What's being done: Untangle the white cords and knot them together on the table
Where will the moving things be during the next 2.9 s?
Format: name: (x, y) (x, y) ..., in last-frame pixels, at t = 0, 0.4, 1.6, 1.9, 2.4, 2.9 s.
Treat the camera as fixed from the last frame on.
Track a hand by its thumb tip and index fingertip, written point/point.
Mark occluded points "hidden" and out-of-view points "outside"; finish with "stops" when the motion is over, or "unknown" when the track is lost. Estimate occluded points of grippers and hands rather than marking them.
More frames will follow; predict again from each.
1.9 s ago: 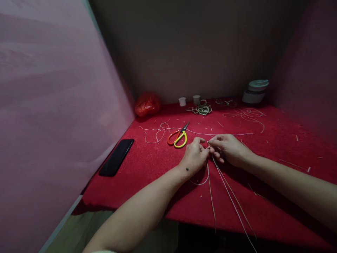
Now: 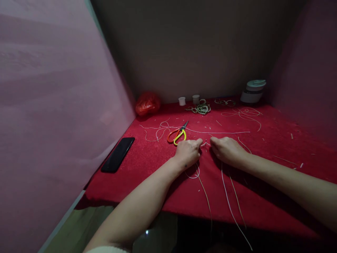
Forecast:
red and yellow scissors: (179, 134) (179, 134) (179, 134) (180, 134) (170, 132) (167, 143)
left hand: (197, 149)/(200, 148) (193, 148)/(196, 147) (163, 133)/(165, 132) (179, 137)/(178, 136) (167, 135)/(163, 136) (163, 146)/(161, 149)

